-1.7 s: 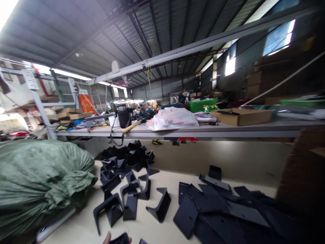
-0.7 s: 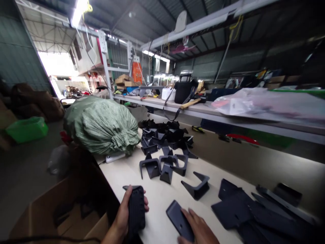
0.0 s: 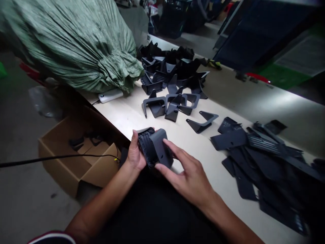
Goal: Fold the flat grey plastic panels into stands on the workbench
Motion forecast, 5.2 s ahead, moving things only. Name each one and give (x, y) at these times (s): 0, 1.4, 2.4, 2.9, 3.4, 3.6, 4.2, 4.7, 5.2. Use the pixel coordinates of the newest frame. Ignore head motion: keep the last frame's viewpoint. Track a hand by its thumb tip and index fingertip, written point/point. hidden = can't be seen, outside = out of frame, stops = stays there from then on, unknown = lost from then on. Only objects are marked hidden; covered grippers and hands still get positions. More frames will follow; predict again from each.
ribbed dark grey plastic bracket: (146, 146) (154, 134) (158, 147) hidden hidden hidden (172, 174) (181, 184) (165, 169)
flat grey panel with keyhole: (162, 148) (163, 150) (169, 163) (174, 162) (178, 152) (174, 143) (171, 196) (184, 200) (170, 195)
left hand: (135, 128)/(153, 130) (148, 130)/(165, 126) (161, 122)/(157, 130) (169, 130)/(164, 143) (170, 141)/(160, 149) (164, 141)/(161, 147) (177, 158)/(183, 161) (181, 168)/(183, 173) (166, 158)/(167, 162)
right hand: (160, 165)/(164, 140) (163, 133)/(156, 131) (183, 157)/(176, 157) (184, 145)/(182, 159) (201, 138)/(193, 139) (206, 149)/(194, 150) (179, 198)/(174, 195) (189, 203)/(177, 182) (183, 196)/(175, 184)

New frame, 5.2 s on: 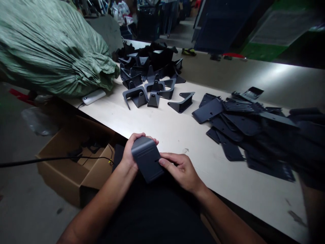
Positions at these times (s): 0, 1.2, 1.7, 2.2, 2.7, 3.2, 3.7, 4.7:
ribbed dark grey plastic bracket: (142, 142) hidden hidden (149, 141) (141, 139) (132, 143) (63, 127) hidden
flat grey panel with keyhole: (149, 163) (159, 160) (161, 142) (152, 152) (146, 150) (149, 154) (68, 132) hidden
left hand: (144, 133)/(145, 136) (151, 143)/(148, 154) (148, 141)/(151, 149) (149, 130)/(152, 133) (138, 128)/(142, 130) (132, 136)/(134, 145) (67, 138)/(73, 130) (143, 134)/(149, 142)
right hand: (160, 160)/(153, 154) (157, 142)/(155, 147) (167, 135)/(160, 139) (152, 149)/(152, 154) (145, 150)/(144, 143) (147, 136)/(150, 148) (162, 124)/(162, 129) (163, 126)/(162, 131)

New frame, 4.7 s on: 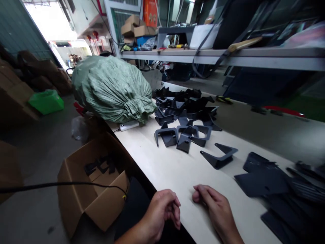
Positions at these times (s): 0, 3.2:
left hand: (175, 193)/(179, 204) (174, 161)/(172, 170)
right hand: (198, 186)/(194, 190) (225, 116)/(222, 119)

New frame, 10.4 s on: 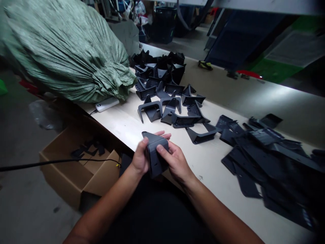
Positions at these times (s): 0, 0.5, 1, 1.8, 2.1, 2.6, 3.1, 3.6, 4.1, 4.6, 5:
ribbed dark grey plastic bracket: (153, 142) (151, 148) (148, 148) hidden hidden (156, 152) (168, 163) (163, 172) (170, 182) (164, 184) (165, 179)
flat grey panel with keyhole: (157, 160) (157, 158) (160, 160) (165, 157) (162, 140) (156, 170) (170, 177) (169, 194) (174, 198) (185, 198) (168, 173)
left hand: (146, 135)/(162, 132) (149, 132)/(150, 137) unknown
right hand: (157, 146)/(152, 142) (151, 161)/(152, 146) (171, 153)/(169, 161) (179, 142)/(175, 148) (182, 145)/(175, 147) (159, 175)/(159, 173) (171, 178)/(164, 157) (182, 191)/(172, 191) (186, 192)/(171, 185) (189, 185)/(182, 187) (198, 171)/(195, 159)

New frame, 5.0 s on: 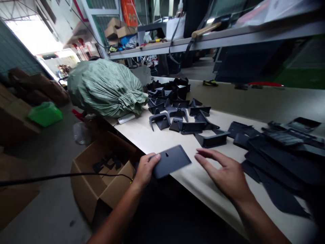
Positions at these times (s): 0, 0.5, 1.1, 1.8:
ribbed dark grey plastic bracket: (168, 166) (168, 158) (166, 165) (135, 163)
flat grey panel with keyhole: (171, 161) (170, 178) (169, 179) (147, 171)
left hand: (161, 154)/(156, 166) (156, 151)/(166, 160) (164, 156)/(170, 158) (129, 158)/(134, 160)
right hand: (195, 156)/(195, 151) (175, 174)/(168, 168) (170, 174)/(166, 169) (166, 168)/(166, 166)

